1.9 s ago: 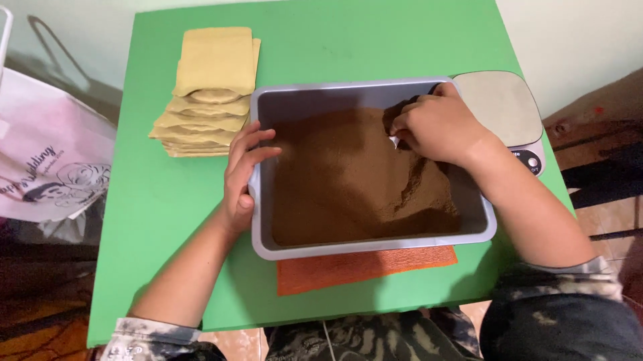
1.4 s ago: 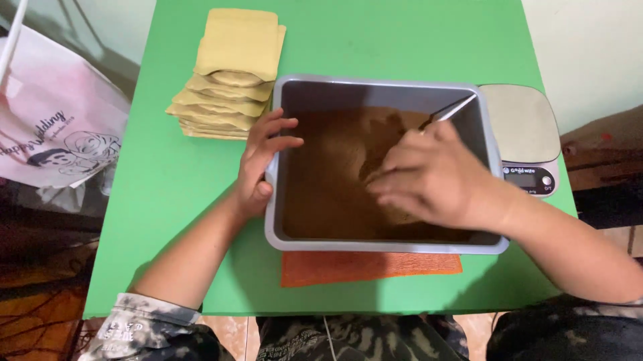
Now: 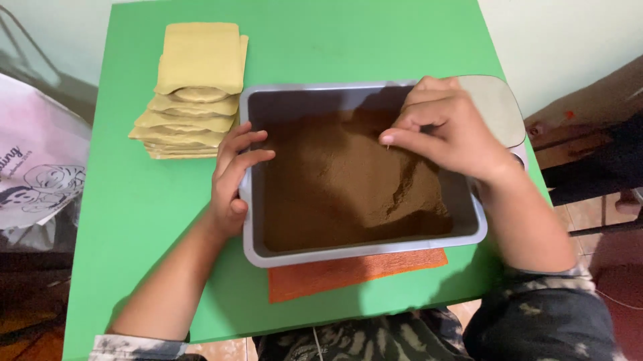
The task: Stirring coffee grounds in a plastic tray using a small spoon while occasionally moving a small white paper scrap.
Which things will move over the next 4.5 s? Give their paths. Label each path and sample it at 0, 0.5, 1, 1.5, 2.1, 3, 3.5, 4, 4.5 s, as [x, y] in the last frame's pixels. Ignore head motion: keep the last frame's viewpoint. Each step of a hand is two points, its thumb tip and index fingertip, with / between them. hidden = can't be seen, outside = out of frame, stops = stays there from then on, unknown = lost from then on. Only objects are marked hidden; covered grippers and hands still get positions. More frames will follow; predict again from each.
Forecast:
small white plastic spoon: [411, 120] [411, 120] [411, 120] [411, 120] [428, 138] [420, 114] [439, 125] [415, 154] [422, 145]
left hand: [236, 204]/[271, 156] [237, 212]/[272, 153] [237, 208]/[271, 152] [241, 205]/[272, 153] [242, 199]/[273, 157] [243, 197]/[275, 158] [233, 222]/[276, 185] [242, 251]/[288, 202] [242, 233]/[283, 198]
right hand: [380, 137]/[399, 144] [382, 118]/[388, 128] [382, 115]/[394, 129] [395, 130]/[401, 126] [410, 140]/[406, 109] [420, 119]/[414, 125] [425, 127]/[430, 127] [403, 146]/[409, 145] [422, 153]/[420, 157]

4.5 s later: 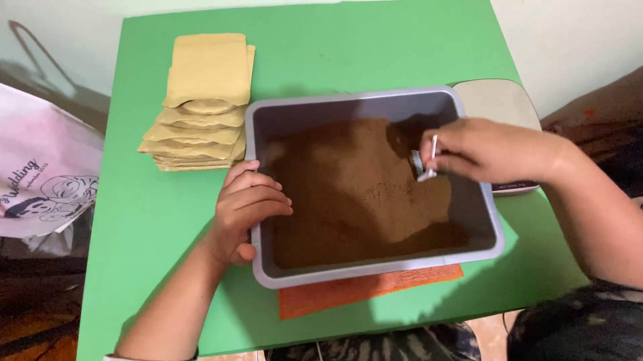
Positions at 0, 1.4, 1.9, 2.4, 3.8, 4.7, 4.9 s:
small white plastic spoon: [432, 158] [356, 124] [359, 115] [349, 105] [332, 105] stops
left hand: [245, 255]/[288, 214] [233, 272]/[281, 204] [234, 260]/[281, 206] [235, 259]/[282, 205] [244, 262]/[285, 203] [248, 254]/[286, 202] [250, 254]/[285, 201]
right hand: [432, 165]/[430, 170] [353, 112]/[359, 101] [356, 110]/[352, 108] [347, 104]/[347, 104] [388, 144]/[395, 151] [409, 149]/[415, 144] [410, 146]/[417, 143]

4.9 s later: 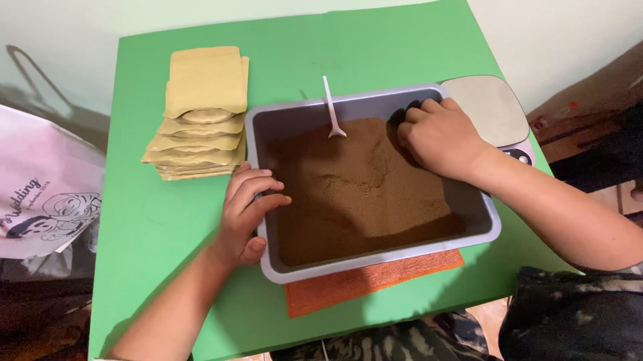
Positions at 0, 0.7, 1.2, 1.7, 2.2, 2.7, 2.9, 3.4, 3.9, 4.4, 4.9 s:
right hand: [404, 141]/[411, 138] [409, 146]/[416, 142] [364, 152]/[366, 142] [346, 150]/[359, 141] [320, 139]/[325, 137] [320, 118]/[332, 131] [321, 125]/[334, 129] [312, 130]/[316, 131] [327, 154]/[328, 159] [318, 135]/[323, 130] [332, 144]/[347, 142]

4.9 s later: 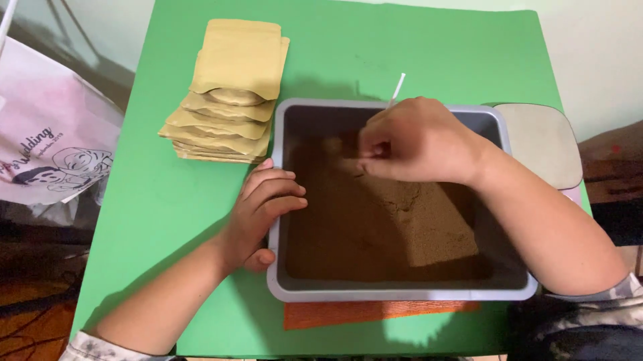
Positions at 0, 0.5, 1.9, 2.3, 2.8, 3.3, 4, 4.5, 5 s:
small white plastic spoon: [390, 104] [390, 104] [366, 154] [329, 188] [331, 188] [370, 127] [365, 180] [352, 173] [463, 163]
gray plastic tray of coffee grounds: [397, 198] [396, 199] [410, 212] [404, 213] [407, 213] [406, 210] [406, 209] [403, 208] [395, 212]
left hand: [268, 268]/[307, 202] [268, 266]/[307, 202] [267, 271]/[308, 206] [269, 270]/[306, 205] [269, 268]/[292, 197] [267, 267]/[291, 196] [268, 264]/[294, 195] [271, 263]/[298, 194] [267, 254]/[294, 198]
right hand: [366, 159]/[383, 160] [387, 153]/[395, 147] [356, 144]/[365, 146] [327, 173]/[326, 182] [327, 182]/[326, 184] [356, 128]/[369, 123] [361, 160]/[350, 166] [342, 159]/[339, 157] [458, 153]/[480, 142]

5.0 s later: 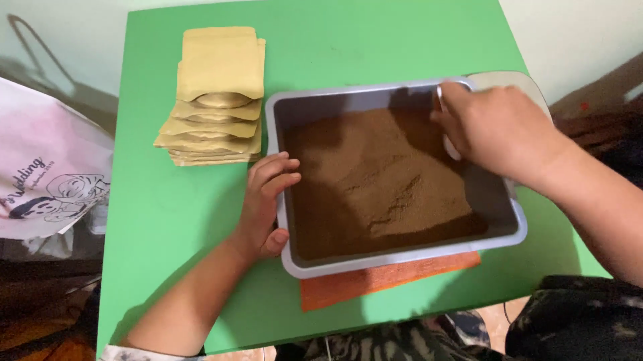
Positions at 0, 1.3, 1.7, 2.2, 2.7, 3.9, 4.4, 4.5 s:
small white plastic spoon: [446, 125] [420, 165] [464, 188] [399, 110] [399, 167] [330, 154] [301, 175] [311, 201]
right hand: [440, 118]/[458, 104] [419, 157]/[420, 149] [467, 189]/[467, 184] [384, 107]/[388, 105] [412, 165]/[401, 170] [331, 147]/[333, 153] [308, 154]/[320, 172] [312, 195]/[319, 205]

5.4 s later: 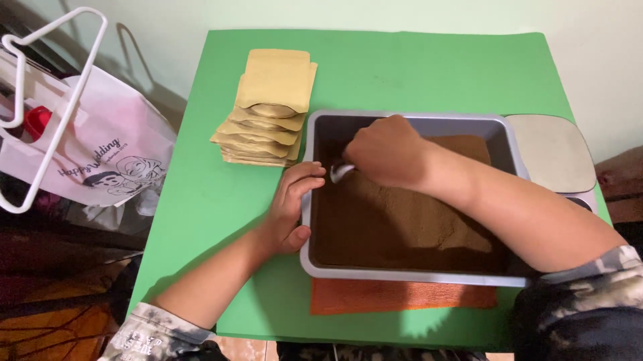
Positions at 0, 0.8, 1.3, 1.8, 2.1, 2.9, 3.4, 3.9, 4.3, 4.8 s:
small white plastic spoon: [349, 167] [334, 176] [350, 154] [371, 204] [332, 189] [339, 172] [342, 163] [378, 148] [347, 211] [364, 147]
right hand: [376, 150]/[379, 167] [346, 167]/[349, 175] [368, 153]/[377, 149] [379, 191]/[382, 205] [339, 183]/[346, 189] [333, 220]/[344, 220] [353, 158]/[366, 164] [407, 131]/[411, 144] [350, 212]/[344, 223] [376, 133]/[376, 149]

